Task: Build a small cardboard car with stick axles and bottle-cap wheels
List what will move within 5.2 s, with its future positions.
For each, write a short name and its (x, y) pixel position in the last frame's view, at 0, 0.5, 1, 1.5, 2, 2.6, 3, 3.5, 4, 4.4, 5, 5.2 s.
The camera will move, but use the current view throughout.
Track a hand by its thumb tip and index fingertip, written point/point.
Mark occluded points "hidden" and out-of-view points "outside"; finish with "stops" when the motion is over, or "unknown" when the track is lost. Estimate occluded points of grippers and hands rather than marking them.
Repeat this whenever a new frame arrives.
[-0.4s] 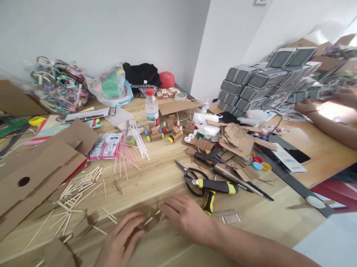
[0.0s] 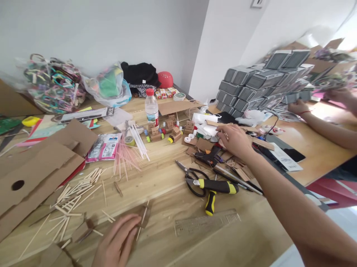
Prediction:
black and yellow utility knife: (217, 185) (217, 185) (217, 185) (217, 185) (217, 185) (217, 185) (211, 186) (197, 182) (173, 175) stops
white plastic cap: hidden hidden (230, 127) (185, 178) (146, 206) (163, 196) stops
white plastic cap: hidden hidden (220, 129) (172, 187) (132, 221) (125, 226) (120, 229) (115, 232) (102, 235) (93, 255) outside outside
left hand: (131, 232)/(139, 220) (127, 236)/(135, 223) (125, 235)/(134, 224) (122, 236)/(133, 219) (134, 221)/(139, 209) (142, 231)/(137, 215) (127, 226)/(134, 220) (124, 223)/(135, 227) (113, 224)/(125, 219) (104, 237)/(115, 227) (106, 251)/(115, 240) (104, 253)/(113, 242)
right hand: (215, 133)/(212, 133) (209, 136)/(212, 131) (213, 129)/(213, 126) (169, 185)/(176, 184) (128, 220)/(139, 219) (183, 190)/(176, 190) (210, 188)/(205, 181) (194, 181)/(189, 174) (187, 164)/(184, 163) (197, 157)/(195, 160) (187, 158)/(182, 160) (194, 156)/(191, 160)

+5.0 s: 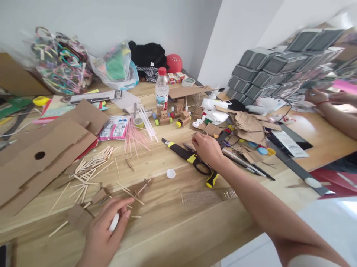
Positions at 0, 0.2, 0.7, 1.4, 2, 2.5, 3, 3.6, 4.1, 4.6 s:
white plastic cap: (114, 222) (113, 222) (115, 220) (115, 220) (115, 219) (113, 204) (200, 126) (204, 123) (199, 127) (188, 126)
black hot glue gun: (221, 141) (220, 141) (217, 142) (216, 142) (231, 131) (261, 114) (234, 122) (230, 117) (233, 117) (234, 114)
left hand: (125, 210)/(132, 203) (123, 212)/(130, 204) (126, 210)/(131, 203) (125, 208)/(130, 202) (125, 208)/(130, 201) (132, 190)/(134, 188) (219, 123)/(215, 119) (236, 111)/(220, 119) (222, 124)/(211, 119) (204, 119)/(200, 125)
right hand: (196, 141)/(190, 143) (203, 139)/(199, 143) (230, 147)/(225, 148) (220, 146)/(215, 138) (229, 135)/(226, 132) (273, 115)/(262, 122) (252, 124)/(237, 127) (246, 121)/(232, 122) (246, 118)/(233, 122) (248, 114)/(232, 117)

